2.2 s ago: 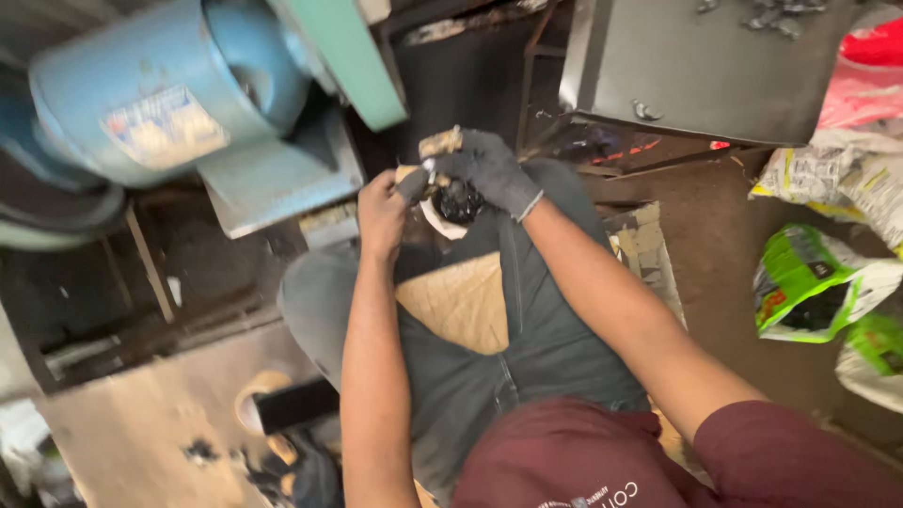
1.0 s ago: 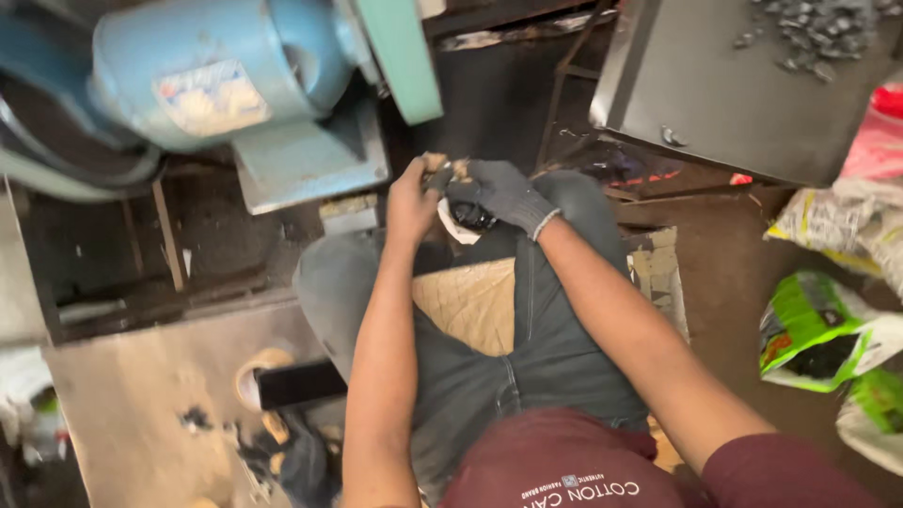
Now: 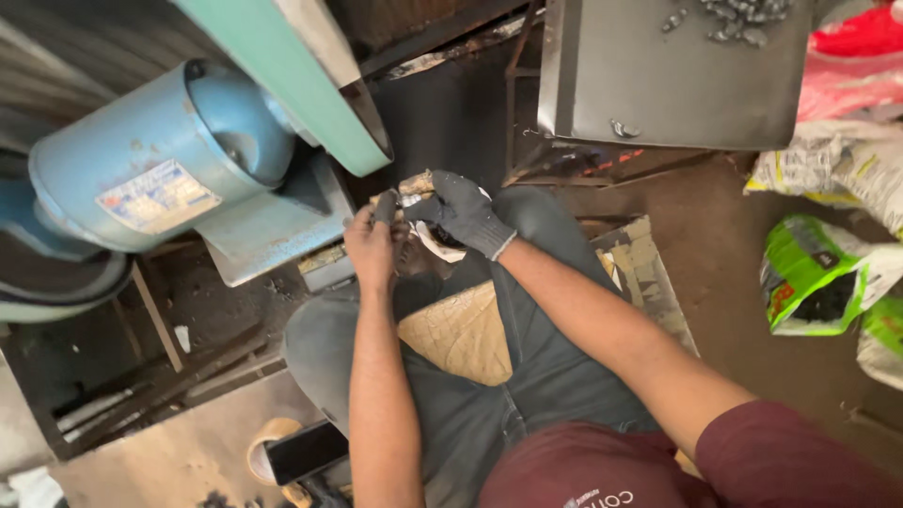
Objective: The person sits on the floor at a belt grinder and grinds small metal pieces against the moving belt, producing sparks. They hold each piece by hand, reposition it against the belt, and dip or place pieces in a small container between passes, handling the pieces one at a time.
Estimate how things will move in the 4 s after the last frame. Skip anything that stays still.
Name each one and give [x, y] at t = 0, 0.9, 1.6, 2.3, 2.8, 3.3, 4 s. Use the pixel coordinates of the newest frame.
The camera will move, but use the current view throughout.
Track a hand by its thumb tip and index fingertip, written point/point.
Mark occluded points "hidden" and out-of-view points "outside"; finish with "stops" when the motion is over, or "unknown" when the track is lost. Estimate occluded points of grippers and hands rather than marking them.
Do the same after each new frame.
small curved metal piece: [624, 130] hidden [421, 224] [395, 184] [408, 199] [413, 175] [408, 168]
left hand: [386, 215]/[392, 205] [419, 240]/[417, 218] [411, 220]/[391, 205] [393, 217]/[397, 206] [398, 226]/[397, 204] [420, 181]/[398, 159] [409, 184]/[414, 163]
right hand: [409, 205]/[412, 182] [608, 118]/[631, 100] [423, 237]/[422, 226] [396, 202]/[403, 205] [414, 218]/[424, 219] [427, 185]/[420, 181] [417, 148]/[409, 147]

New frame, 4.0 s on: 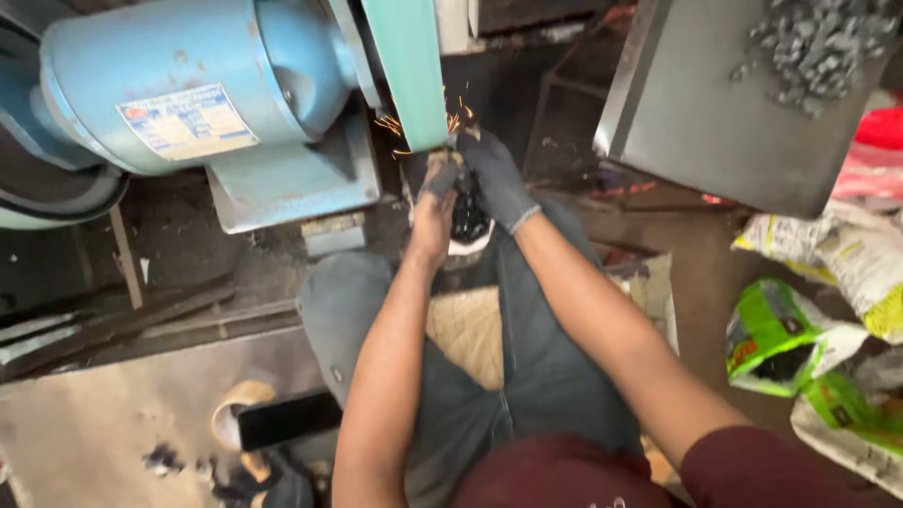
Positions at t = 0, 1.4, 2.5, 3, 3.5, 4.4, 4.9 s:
small curved metal piece: [446, 152] [432, 167] [437, 151] hidden hidden hidden hidden
small curved metal piece: hidden hidden hidden hidden hidden [487, 214] [431, 166]
left hand: [443, 170]/[448, 149] [421, 186]/[419, 176] [408, 192]/[419, 173] [499, 252]/[500, 220] [533, 221]/[537, 180] [486, 216]/[462, 175] [421, 194]/[426, 181]
right hand: [462, 135]/[454, 132] [437, 172]/[442, 162] [466, 152]/[461, 134] [738, 27]/[749, 28] [559, 149]/[573, 134] [509, 247]/[509, 235] [432, 185]/[441, 183]

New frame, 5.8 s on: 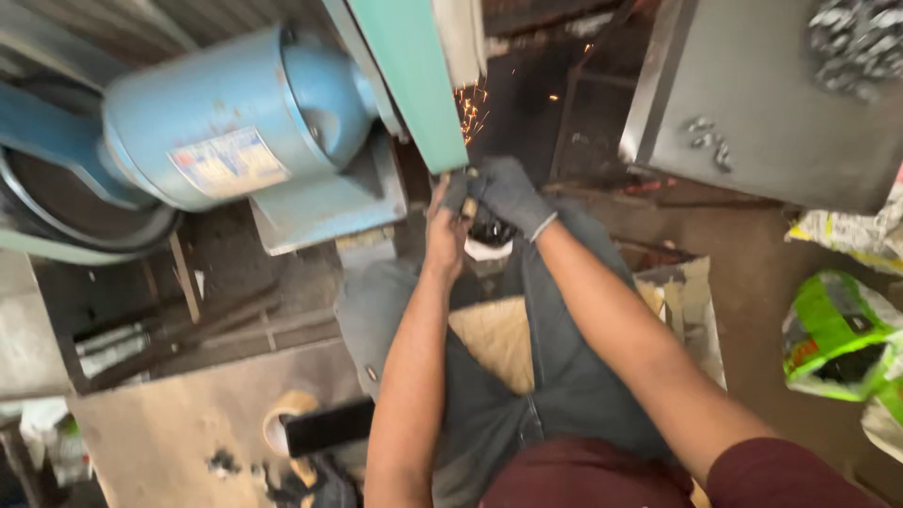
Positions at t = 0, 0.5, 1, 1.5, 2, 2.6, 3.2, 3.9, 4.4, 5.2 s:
small curved metal piece: [470, 172] [468, 197] [465, 159] [468, 193] [455, 172] [467, 161] hidden hidden hidden hidden
small curved metal piece: [703, 138] [703, 138] [703, 138] [703, 138] [703, 138] [703, 138] [597, 179] [479, 225] [460, 204] [461, 182]
left hand: [454, 195]/[457, 170] [456, 202]/[458, 204] [433, 185]/[455, 163] [452, 200]/[444, 188] [443, 192]/[437, 184] [439, 190]/[456, 166] [471, 228]/[470, 209] [458, 224]/[454, 193] [444, 199]/[441, 199] [450, 214]/[454, 186]
right hand: [459, 179]/[465, 175] [485, 202]/[476, 182] [481, 144]/[473, 140] [472, 208]/[472, 195] [463, 184]/[464, 174] [479, 148]/[472, 136] [664, 124]/[696, 108] [488, 232]/[498, 229] [461, 216]/[472, 222] [462, 203]/[466, 197]

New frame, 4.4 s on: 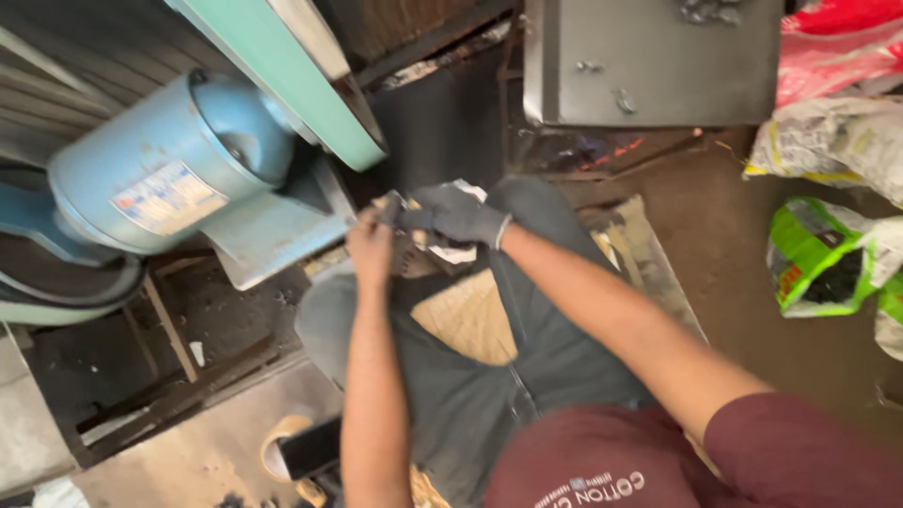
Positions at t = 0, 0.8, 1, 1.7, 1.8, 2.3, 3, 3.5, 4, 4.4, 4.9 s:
small curved metal piece: [399, 203] [398, 185] [403, 175] [406, 175] [400, 168] [411, 201] [387, 176] [405, 177] [409, 164] hidden hidden
small curved metal piece: [588, 66] [588, 66] [588, 66] [588, 66] [588, 66] [588, 66] [588, 66] [588, 66] [588, 66] [517, 129] [423, 212]
left hand: [393, 208]/[393, 210] [401, 220]/[400, 195] [403, 210]/[399, 187] [401, 204]/[400, 194] [389, 199]/[394, 176] [407, 218]/[397, 202] [387, 204]/[374, 191] [400, 197]/[405, 190] [389, 208]/[400, 194] [443, 218]/[436, 198] [411, 229]/[397, 197]
right hand: [406, 217]/[421, 222] [409, 207]/[412, 201] [402, 183]/[399, 180] [418, 172]/[411, 171] [412, 157]/[405, 158] [425, 214]/[427, 197] [398, 189]/[398, 184] [418, 174]/[419, 170] [419, 157]/[413, 147] [579, 60]/[583, 41] [432, 218]/[420, 217]

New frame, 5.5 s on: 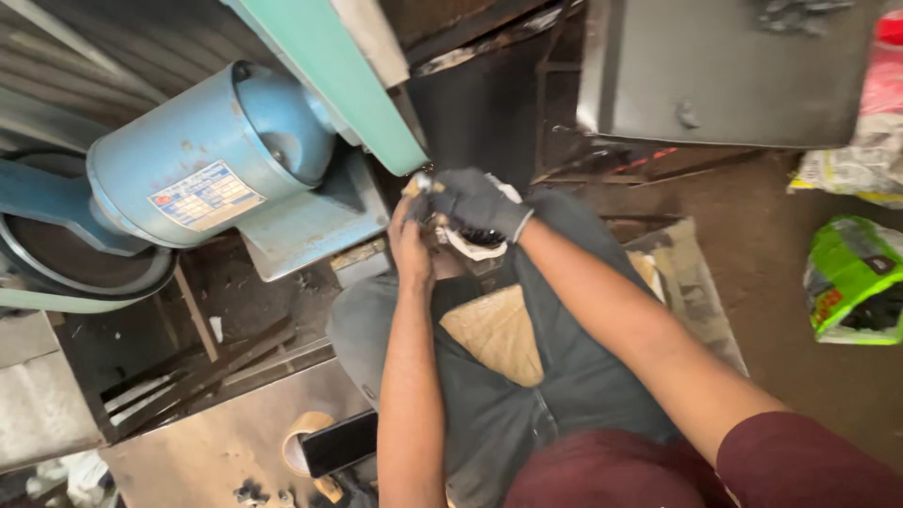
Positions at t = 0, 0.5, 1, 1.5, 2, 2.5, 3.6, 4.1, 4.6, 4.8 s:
small curved metal piece: [423, 182] [438, 186] [435, 166] [456, 200] [443, 199] [431, 182] [439, 166] hidden hidden hidden
small curved metal piece: [687, 114] [687, 114] [687, 114] [687, 114] [687, 114] [687, 114] [687, 114] [687, 114] [488, 182] [455, 223]
left hand: [420, 205]/[426, 196] [437, 217]/[433, 199] [424, 196]/[430, 176] [436, 218]/[428, 195] [435, 213]/[428, 201] [425, 211]/[418, 200] [421, 202]/[437, 179] [450, 226]/[447, 204] [465, 216]/[466, 190] [443, 217]/[428, 204]
right hand: [427, 204]/[429, 201] [449, 211]/[451, 188] [448, 158]/[441, 157] [460, 212]/[452, 188] [452, 219]/[465, 208] [443, 198]/[452, 190] [446, 141]/[441, 140] [606, 95]/[618, 86] [491, 186]/[493, 155] [460, 237]/[462, 227]

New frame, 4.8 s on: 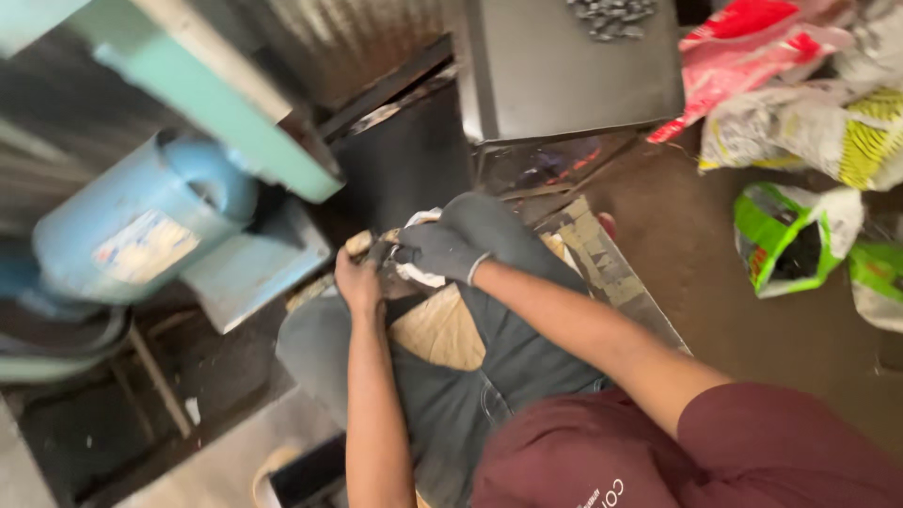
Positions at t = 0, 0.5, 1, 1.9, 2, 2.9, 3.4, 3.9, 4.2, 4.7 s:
small curved metal piece: [385, 244] [361, 230] [357, 205] [373, 221] [379, 221] [375, 228] [354, 208] [369, 219] [361, 198] [386, 216]
left hand: [381, 246]/[366, 237] [357, 245]/[354, 239] [360, 240]/[362, 219] [377, 242]/[375, 243] [375, 239]/[380, 241] [374, 245]/[364, 232] [356, 231]/[349, 226] [365, 233]/[368, 229] [358, 234]/[371, 211] [367, 257]/[366, 244]
right hand: [397, 259]/[399, 251] [377, 249]/[386, 243] [361, 219]/[367, 220] [388, 235]/[381, 216] [388, 232]/[376, 218] [388, 243]/[389, 229] [358, 220]/[358, 213] [376, 222]/[376, 203] [371, 186]/[369, 183] [416, 124]/[416, 119]

